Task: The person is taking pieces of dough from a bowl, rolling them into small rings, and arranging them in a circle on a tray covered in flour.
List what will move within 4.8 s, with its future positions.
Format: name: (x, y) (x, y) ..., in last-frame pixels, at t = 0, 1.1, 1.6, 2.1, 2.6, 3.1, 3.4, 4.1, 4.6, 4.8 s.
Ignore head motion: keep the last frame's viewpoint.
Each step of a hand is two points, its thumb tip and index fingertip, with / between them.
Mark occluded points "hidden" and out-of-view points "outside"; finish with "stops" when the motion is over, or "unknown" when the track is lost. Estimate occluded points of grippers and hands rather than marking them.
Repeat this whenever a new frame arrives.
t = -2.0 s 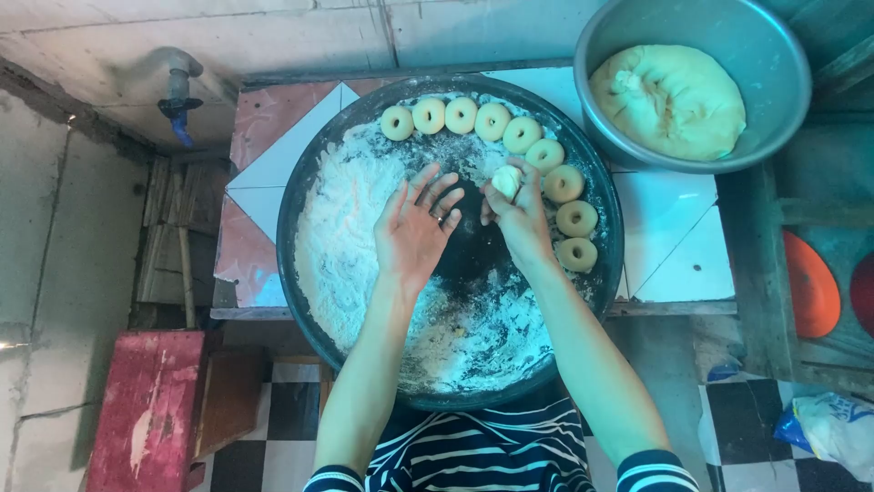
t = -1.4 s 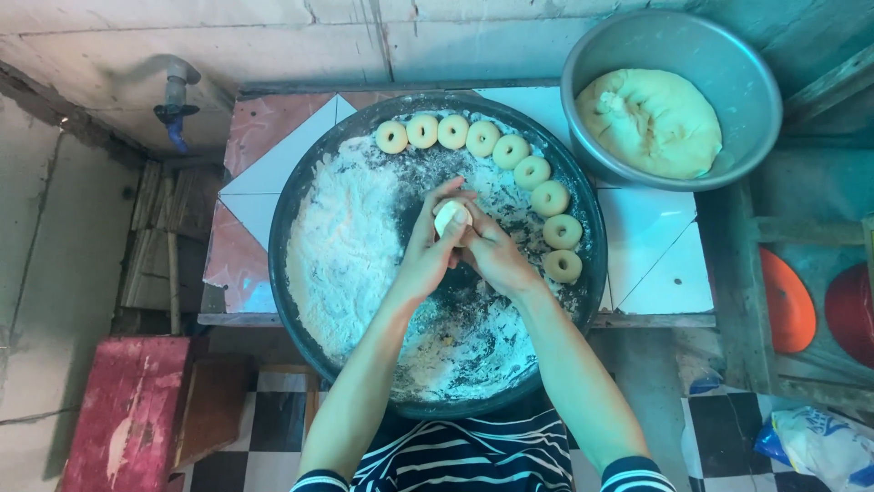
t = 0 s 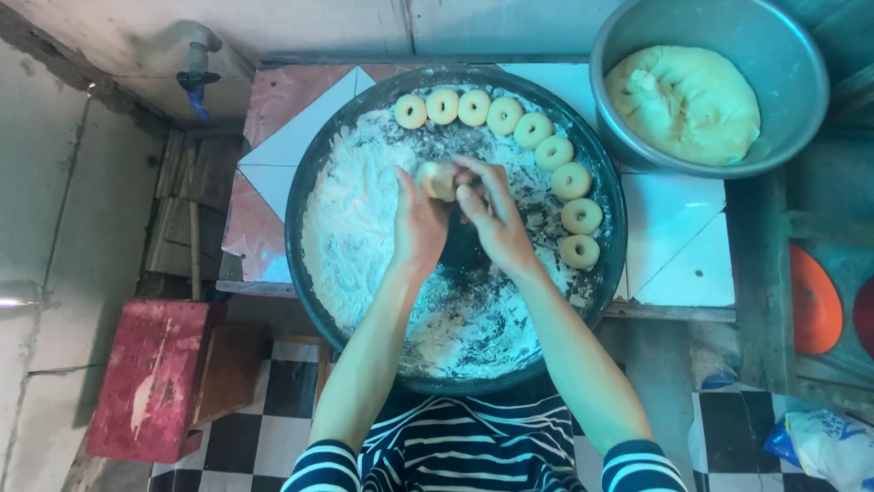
small pale yellow dough piece: (437, 180) (486, 195) (457, 194) (414, 187) (539, 159) (505, 178) (484, 191) (455, 180) (483, 169) (500, 174)
left hand: (394, 167)/(447, 182) (464, 174)/(483, 159) (467, 183)/(479, 156) (386, 158)/(422, 199) (426, 162)/(463, 159) (459, 178)/(474, 172) (464, 175)/(473, 169) (440, 172)/(459, 155) (417, 190)/(465, 153) (403, 163)/(440, 132)
right hand: (460, 187)/(455, 158) (484, 176)/(472, 153) (468, 175)/(468, 142) (471, 176)/(459, 162) (533, 160)/(521, 150) (512, 165)/(502, 149) (483, 190)/(471, 146) (503, 181)/(494, 152) (475, 170)/(468, 157) (497, 167)/(486, 159)

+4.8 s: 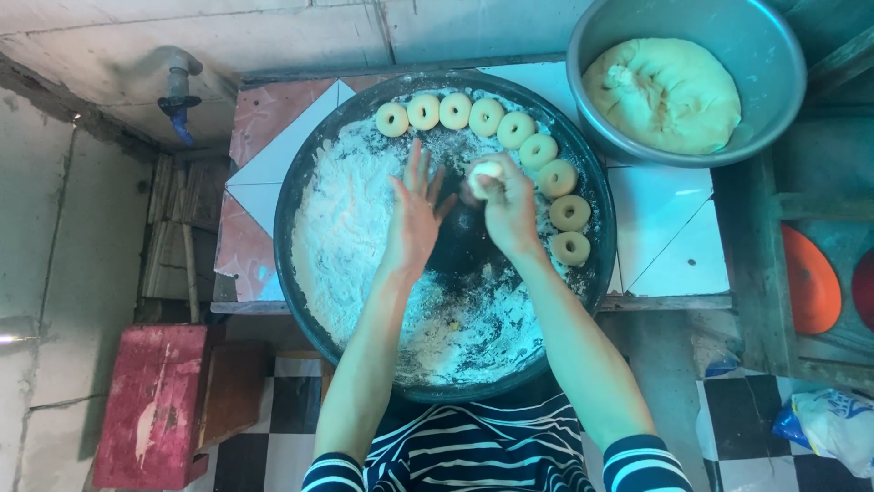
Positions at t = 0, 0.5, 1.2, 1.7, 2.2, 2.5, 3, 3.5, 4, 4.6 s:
small pale yellow dough piece: (485, 178) (488, 173) (397, 189) (407, 182) (476, 177) (472, 191) (465, 221) hidden hidden (445, 232)
left hand: (386, 174)/(422, 141) (449, 189)/(453, 155) (398, 177)/(412, 173) (367, 179)/(403, 187) (466, 212)/(446, 156) (426, 188)/(439, 165) (384, 181)/(429, 172) (419, 191)/(435, 158) (401, 223)/(406, 170) (434, 266)/(431, 174)
right hand: (481, 171)/(469, 164) (494, 166)/(485, 146) (481, 205)/(509, 139) (441, 214)/(436, 173) (477, 175)/(467, 156) (470, 186)/(455, 182) (463, 179)/(447, 191) (434, 160)/(441, 108) (422, 196)/(430, 127) (461, 211)/(450, 146)

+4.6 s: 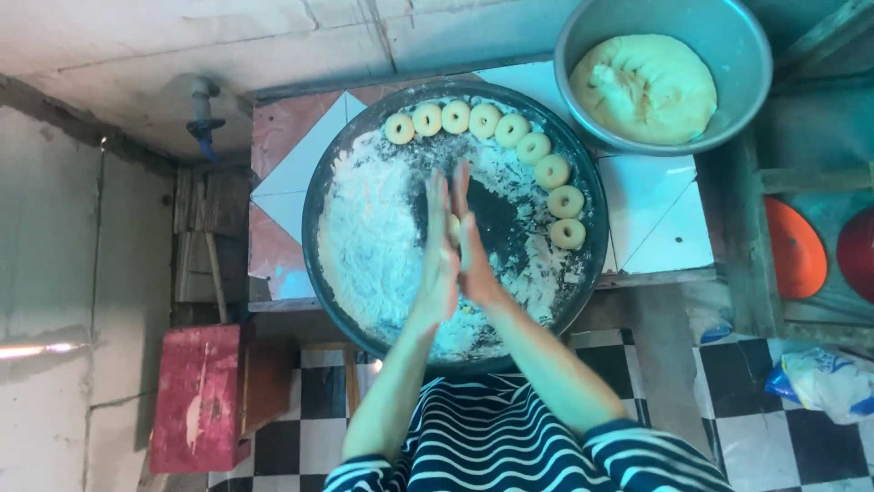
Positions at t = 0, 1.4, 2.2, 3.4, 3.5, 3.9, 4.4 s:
small pale yellow dough piece: (453, 228) (437, 212) (479, 201) (473, 246) (453, 246) (447, 243) (439, 245)
left hand: (448, 258)/(438, 179) (445, 199)/(444, 180) (430, 208)/(452, 195) (471, 246)/(479, 225) (455, 239)/(467, 227) (443, 228)/(456, 236) (428, 231)/(447, 233)
right hand: (466, 210)/(452, 154) (477, 219)/(468, 204) (483, 196)/(467, 185) (485, 215)/(466, 202) (482, 220)/(458, 211) (480, 224)/(464, 219) (453, 234)/(447, 219)

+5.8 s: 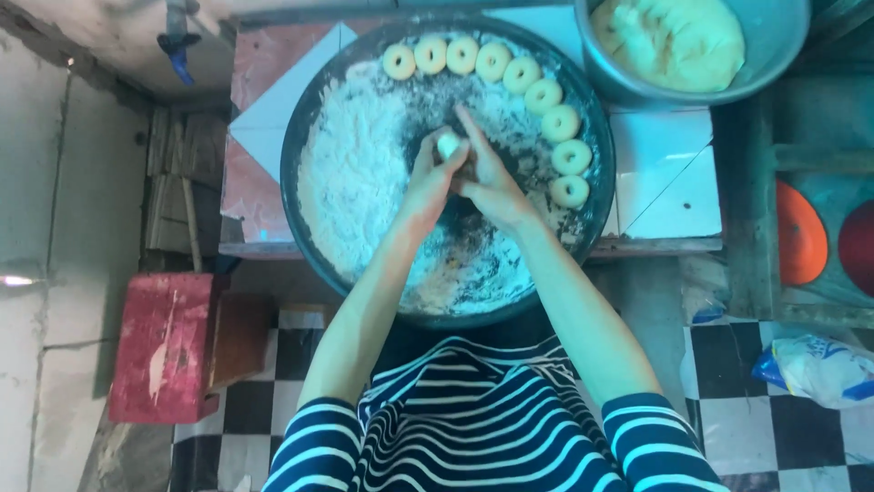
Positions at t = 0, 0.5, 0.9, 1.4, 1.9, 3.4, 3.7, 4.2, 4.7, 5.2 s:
small pale yellow dough piece: (448, 145) (425, 140) (454, 148) (470, 131) (533, 104) (439, 127) (403, 117) (402, 116) (410, 131) (423, 118)
left hand: (463, 147)/(456, 136) (439, 130)/(439, 117) (439, 124)/(469, 141) (406, 130)/(469, 105) (428, 117)/(460, 95) (450, 117)/(449, 100) (399, 109)/(411, 94) (384, 106)/(407, 91) (385, 114)/(412, 104) (408, 116)/(425, 99)
right hand: (446, 182)/(452, 107) (478, 140)/(476, 109) (479, 124)/(462, 116) (467, 123)/(470, 90) (550, 88)/(538, 71) (441, 169)/(440, 99) (505, 102)/(504, 56) (483, 105)/(462, 74) (502, 104)/(484, 64) (446, 133)/(444, 80)

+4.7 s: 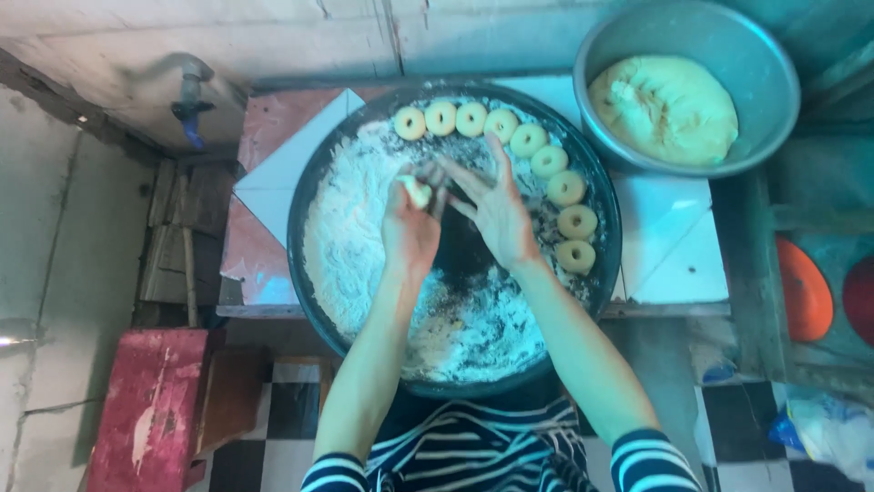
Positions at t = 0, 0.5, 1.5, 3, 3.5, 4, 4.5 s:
small pale yellow dough piece: (415, 191) (429, 181) (400, 182) (478, 196) (434, 188) (422, 188) (455, 176)
left hand: (390, 176)/(417, 165) (413, 179)/(430, 161) (399, 173)/(398, 161) (460, 189)/(469, 174) (451, 193)/(440, 160) (422, 179)/(436, 171) (404, 180)/(457, 159)
right hand: (509, 174)/(489, 132) (452, 198)/(450, 148) (483, 193)/(477, 157) (481, 183)/(466, 168) (453, 232)/(435, 162) (474, 195)/(454, 165) (457, 190)/(456, 159)

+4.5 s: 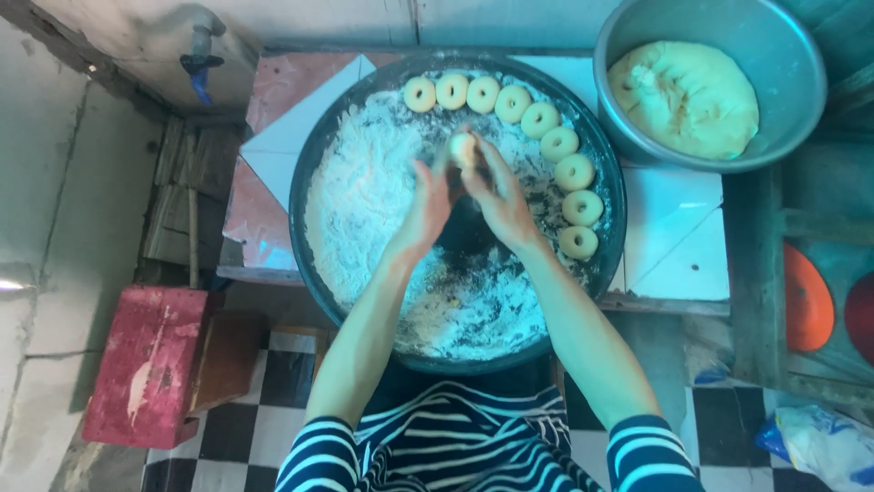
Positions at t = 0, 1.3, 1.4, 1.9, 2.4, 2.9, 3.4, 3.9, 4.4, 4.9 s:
small pale yellow dough piece: (464, 150) (449, 189) (451, 189) (468, 193) (489, 198) (473, 238) (479, 240) (485, 243) (468, 221) (469, 197)
left hand: (412, 149)/(467, 134) (432, 146)/(446, 128) (456, 154)/(470, 131) (414, 151)/(437, 199) (472, 224)/(483, 148) (445, 218)/(482, 146) (461, 236)/(462, 156) (482, 247)/(489, 167) (475, 224)/(458, 144) (474, 182)/(488, 172)
right hand: (465, 164)/(467, 134) (448, 206)/(432, 126) (461, 194)/(455, 112) (499, 191)/(483, 157) (493, 134)/(492, 91) (467, 220)/(482, 144) (484, 198)/(491, 125) (492, 211)/(519, 126) (514, 148)/(505, 116) (540, 123)/(526, 109)

